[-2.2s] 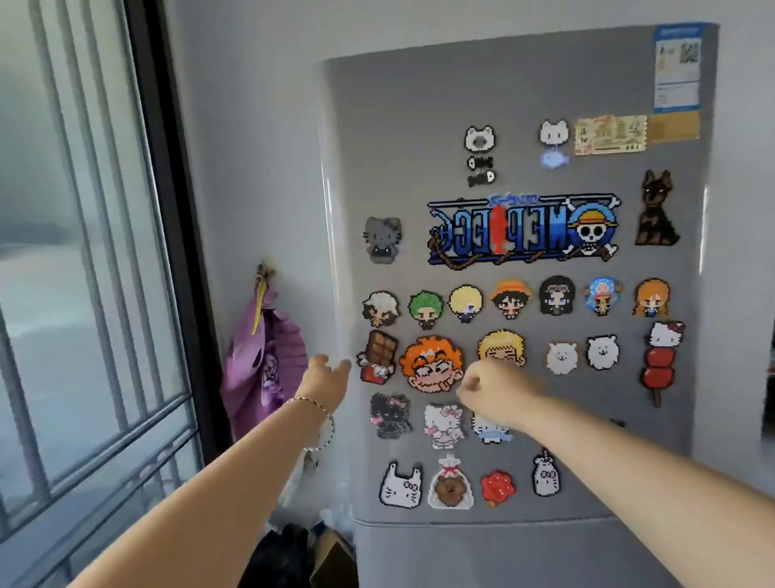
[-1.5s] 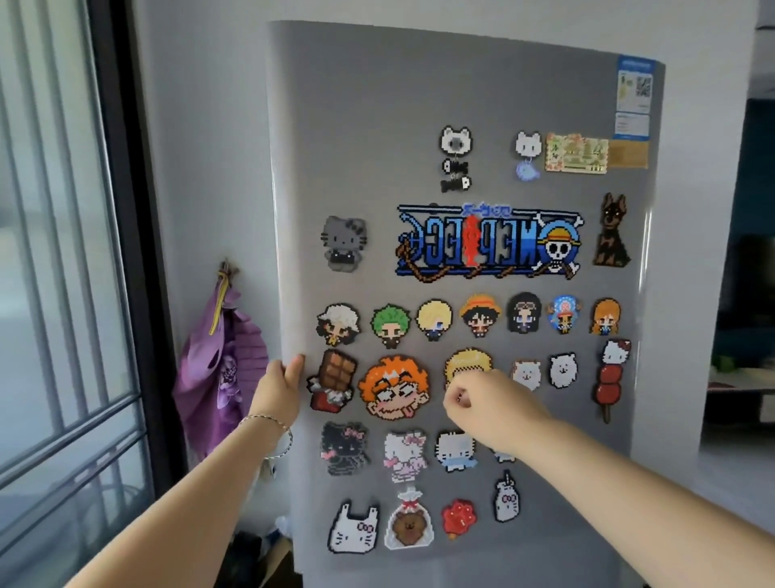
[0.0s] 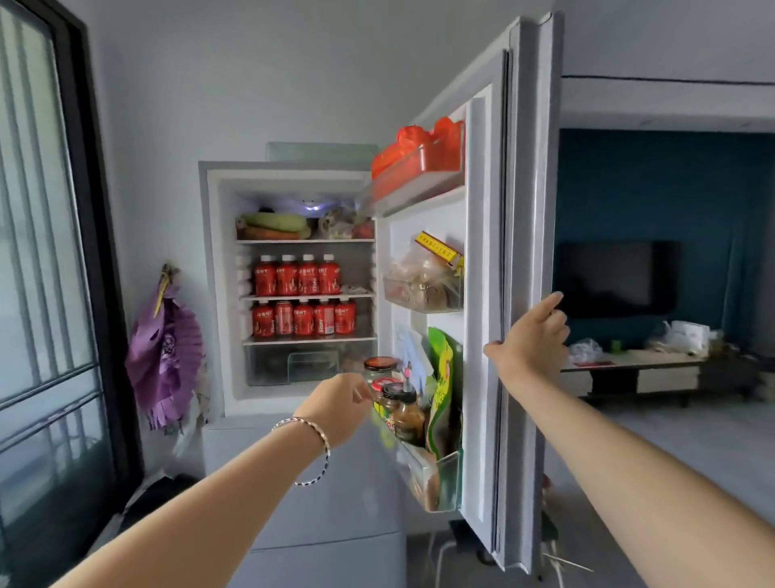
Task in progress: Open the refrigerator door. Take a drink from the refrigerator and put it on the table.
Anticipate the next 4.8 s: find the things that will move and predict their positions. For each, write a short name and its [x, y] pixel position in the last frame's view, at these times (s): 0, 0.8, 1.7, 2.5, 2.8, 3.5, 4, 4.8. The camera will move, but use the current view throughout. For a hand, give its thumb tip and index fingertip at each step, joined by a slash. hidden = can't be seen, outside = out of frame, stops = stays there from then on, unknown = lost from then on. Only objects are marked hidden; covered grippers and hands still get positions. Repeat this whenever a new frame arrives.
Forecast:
grey refrigerator door: [466, 297] [502, 286] [502, 286] hidden hidden hidden hidden hidden
red juice bottle: [287, 276] [287, 276] [287, 276] [291, 272] [289, 271] [289, 268] [282, 264] [215, 303]
red juice bottle: [308, 276] [308, 276] [308, 276] [308, 278] [303, 279] [301, 278] [295, 279] [234, 324]
red juice bottle: [328, 276] [328, 276] [328, 276] [329, 274] [319, 273] [316, 274] [310, 264] [245, 297]
left hand: [365, 396]/[372, 400] [390, 360]/[394, 365] [288, 290]/[292, 286] [318, 272]/[310, 267] [309, 274]/[303, 263] [310, 276]/[301, 263] [305, 289]/[297, 266] [254, 330]/[223, 301]
right hand: [491, 337]/[562, 289] [454, 331]/[449, 331] [314, 288]/[321, 276] [321, 277]/[320, 264] [313, 275]/[309, 262] [311, 261]/[323, 266] [303, 261]/[314, 255] [237, 301]/[241, 288]

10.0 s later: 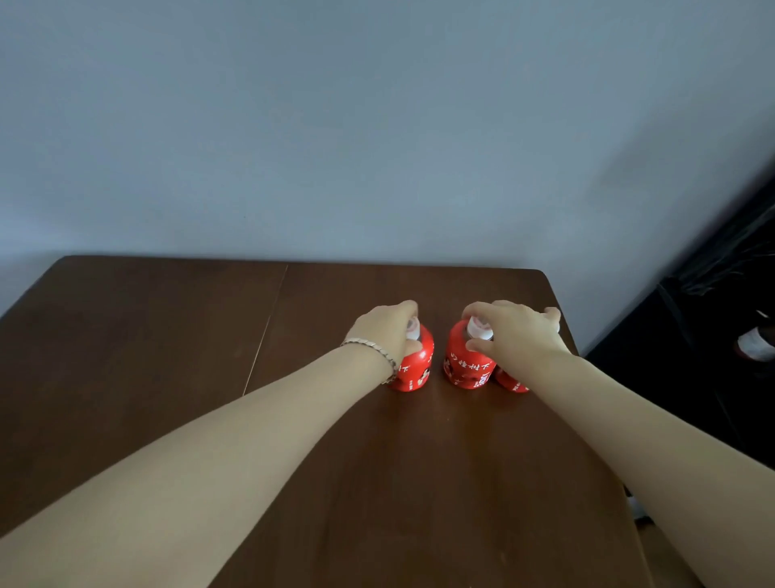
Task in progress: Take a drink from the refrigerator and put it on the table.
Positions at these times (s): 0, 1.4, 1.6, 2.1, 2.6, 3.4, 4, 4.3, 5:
red juice bottle: [412, 358] [422, 342] stops
left hand: [414, 339]/[407, 322] outside unknown
right hand: [470, 334]/[464, 309] outside unknown

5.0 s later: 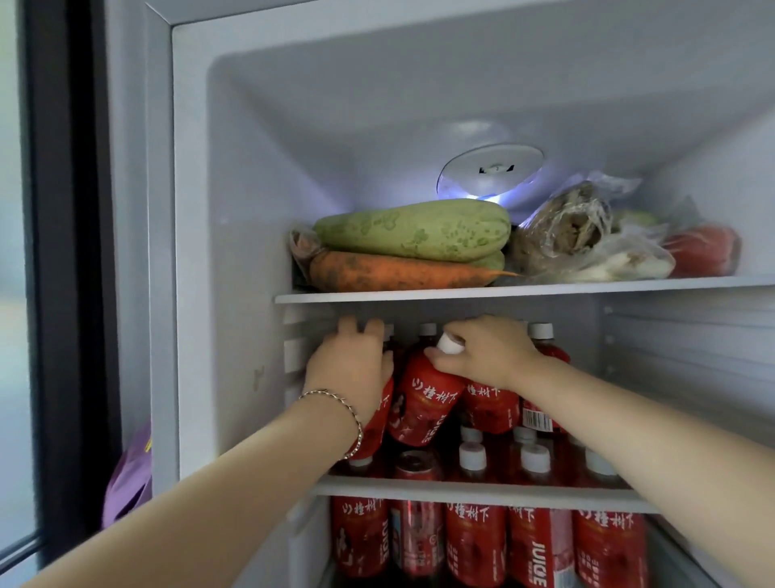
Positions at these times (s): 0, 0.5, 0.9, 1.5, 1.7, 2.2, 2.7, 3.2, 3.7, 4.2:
red juice bottle: [367, 406] [354, 461] hidden hidden hidden hidden hidden hidden hidden hidden
red juice bottle: [427, 394] [428, 424] hidden hidden hidden hidden hidden hidden hidden hidden
red juice bottle: [490, 394] [521, 439] hidden hidden hidden hidden hidden hidden hidden hidden
left hand: [390, 343]/[374, 321] [405, 413]/[368, 413] outside unknown
right hand: [420, 347]/[464, 352] [436, 419]/[455, 384] unknown

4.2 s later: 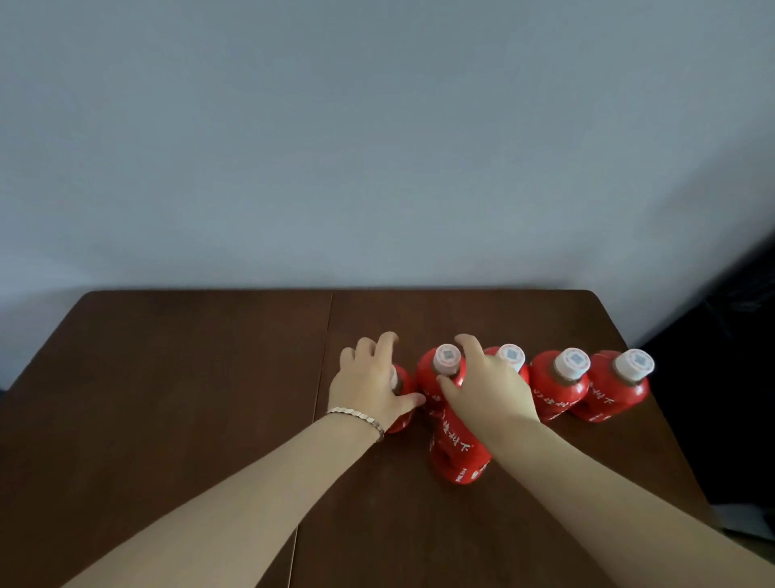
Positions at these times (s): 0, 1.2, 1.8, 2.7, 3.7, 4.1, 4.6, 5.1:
red juice bottle: [395, 398] [390, 382] [390, 382] [390, 382] hidden hidden hidden hidden
red juice bottle: [461, 439] [410, 470] [393, 447] outside hidden hidden hidden hidden
left hand: [420, 389]/[396, 334] [358, 435]/[352, 404] [408, 413]/[375, 402] outside unknown
right hand: [444, 362]/[455, 328] [395, 434]/[406, 427] [454, 517]/[447, 475] unknown

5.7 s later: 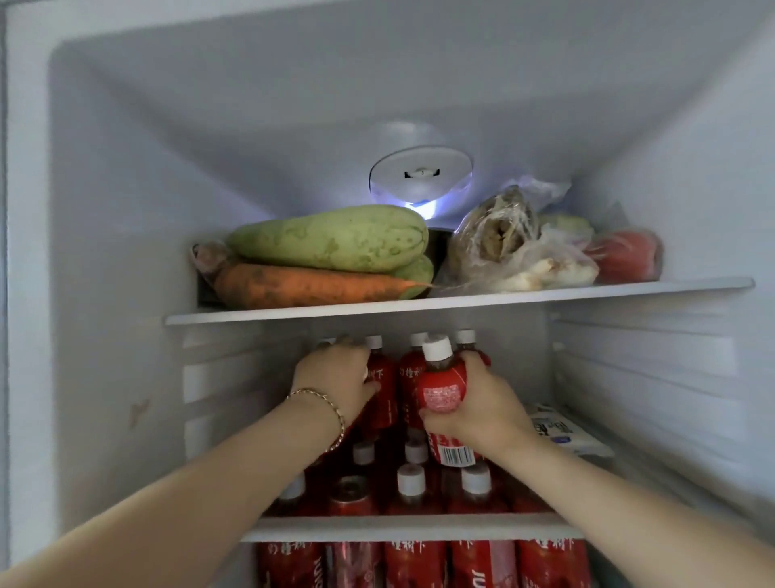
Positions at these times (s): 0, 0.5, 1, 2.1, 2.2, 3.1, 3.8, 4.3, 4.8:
red juice bottle: [333, 400] [320, 453] [318, 458] [282, 459] [280, 458] hidden hidden hidden hidden
red juice bottle: [446, 400] [395, 404] [407, 438] [400, 440] [399, 446] hidden hidden hidden hidden
red juice bottle: [470, 358] [470, 358] [470, 358] [465, 389] [467, 396] hidden hidden hidden hidden
left hand: [377, 374]/[359, 354] [385, 419]/[362, 382] [421, 456]/[388, 422] [410, 459]/[374, 429] [408, 467]/[373, 439] unknown
right hand: [417, 415]/[441, 364] [373, 447]/[394, 358] [397, 489]/[382, 375] [436, 351]/[450, 331] [435, 359]/[450, 341] outside unknown

